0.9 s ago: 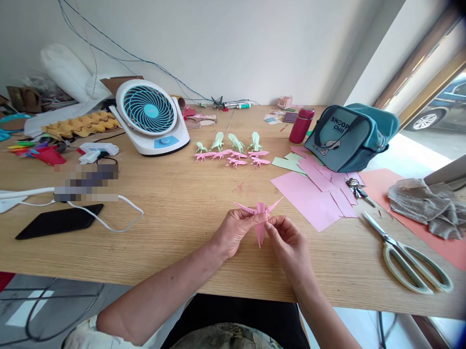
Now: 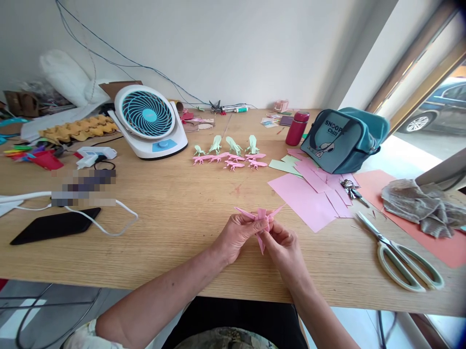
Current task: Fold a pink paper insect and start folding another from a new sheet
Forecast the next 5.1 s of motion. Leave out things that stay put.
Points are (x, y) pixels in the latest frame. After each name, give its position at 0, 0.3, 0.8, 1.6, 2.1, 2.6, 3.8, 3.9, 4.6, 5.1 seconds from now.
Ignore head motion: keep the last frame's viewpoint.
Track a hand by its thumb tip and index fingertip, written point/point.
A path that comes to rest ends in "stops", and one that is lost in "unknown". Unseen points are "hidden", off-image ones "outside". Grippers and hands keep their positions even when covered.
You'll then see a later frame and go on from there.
left hand: (272, 221)/(273, 227) (273, 220)/(273, 230) (273, 220)/(268, 236) (277, 225)/(277, 228) (273, 221)/(272, 224) (274, 222)/(270, 234) (266, 216)/(255, 228) (266, 216)/(255, 228) (275, 222)/(253, 235) (277, 226)/(256, 236)
right hand: (258, 226)/(260, 239) (259, 226)/(258, 234) (258, 228)/(260, 240) (277, 224)/(274, 227) (274, 221)/(271, 225) (274, 222)/(273, 227) (273, 224)/(268, 222) (273, 223)/(269, 221) (275, 224)/(273, 227) (276, 225)/(275, 228)

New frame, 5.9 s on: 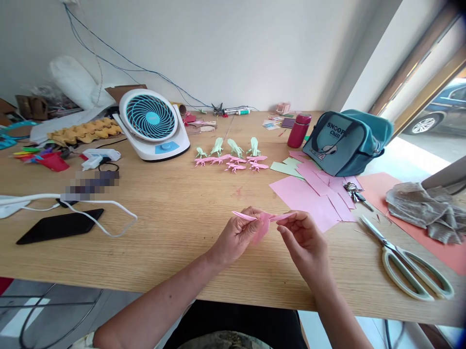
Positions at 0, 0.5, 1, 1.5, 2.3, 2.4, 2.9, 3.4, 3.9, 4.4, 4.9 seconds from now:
left hand: (265, 220)/(278, 227) (267, 218)/(280, 222) (270, 229)/(285, 239) (273, 225)/(281, 246) (271, 225)/(274, 226) (271, 229)/(268, 226) (270, 225)/(263, 222) (271, 222)/(268, 221) (272, 226)/(269, 226) (273, 223)/(272, 225) (273, 219)/(270, 227)
right hand: (282, 226)/(283, 220) (261, 228)/(259, 238) (261, 235)/(257, 242) (256, 236)/(262, 253) (263, 230)/(262, 236) (263, 230)/(261, 235) (272, 225)/(269, 226) (270, 225)/(269, 227) (269, 227)/(270, 228) (268, 226)/(272, 229) (271, 226)/(278, 212)

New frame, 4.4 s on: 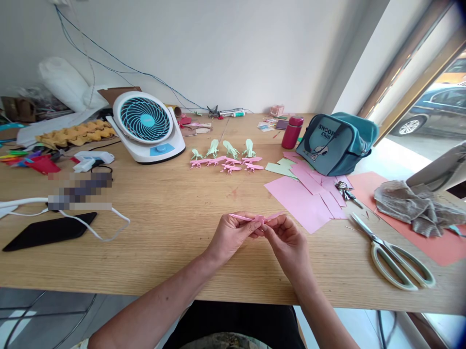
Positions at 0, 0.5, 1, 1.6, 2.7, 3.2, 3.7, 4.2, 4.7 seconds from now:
pink origami insect: (258, 221) (255, 219) (254, 218) (250, 214) (252, 224) (255, 225) (258, 227) (257, 226) (254, 222)
left hand: (267, 222)/(266, 224) (267, 218)/(265, 226) (263, 218)/(260, 225) (258, 214)/(261, 212) (266, 225)/(266, 227) (267, 226)/(270, 222) (268, 227)/(275, 219) (269, 228)/(270, 225) (269, 223)/(269, 230)
right hand: (263, 225)/(267, 228) (266, 225)/(273, 211) (251, 231)/(251, 236) (257, 231)/(253, 235) (270, 228)/(265, 228) (274, 229)/(270, 226) (280, 229)/(274, 227) (275, 230)/(266, 229) (274, 227)/(267, 225)

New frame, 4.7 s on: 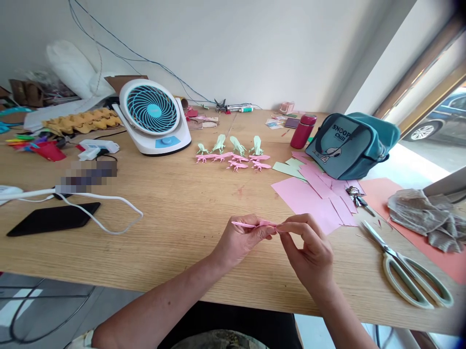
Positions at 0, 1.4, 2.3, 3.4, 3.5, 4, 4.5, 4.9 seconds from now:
pink origami insect: (263, 225) (266, 235) (264, 239) (266, 230) (266, 231) (261, 230) stops
left hand: (280, 228)/(279, 234) (275, 236)/(283, 234) (274, 238)/(279, 239) (276, 234)/(274, 234) (276, 236)/(274, 234) (273, 235)/(272, 235) (278, 239)/(274, 236) (278, 238)/(274, 237)
right hand: (283, 232)/(277, 230) (278, 232)/(279, 240) (276, 233)/(281, 244) (275, 235)/(278, 237) (274, 238)/(277, 237) (271, 237)/(275, 240) stops

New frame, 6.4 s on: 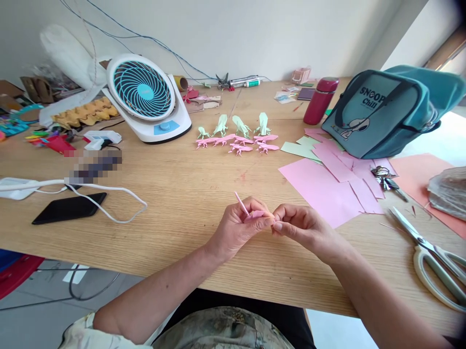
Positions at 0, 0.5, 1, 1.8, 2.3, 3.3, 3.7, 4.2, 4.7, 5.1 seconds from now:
pink origami insect: (256, 214) (257, 222) (255, 219) (269, 224) (266, 233) (272, 227) stops
left hand: (278, 222)/(268, 225) (281, 232)/(274, 230) (277, 229)/(271, 225) (278, 226)/(277, 227) (279, 224)/(278, 224) (277, 225)/(276, 227) (274, 225)/(274, 227) (279, 225)/(273, 228) (276, 223)/(276, 230) (276, 221)/(274, 227)
right hand: (271, 226)/(274, 230) (273, 235)/(277, 235) (276, 227)/(276, 229) (283, 225)/(281, 228) (282, 227)/(280, 232) (278, 222)/(282, 232) (278, 223)/(284, 233) (277, 225)/(283, 232) (277, 224)/(281, 232) (276, 220)/(280, 229)

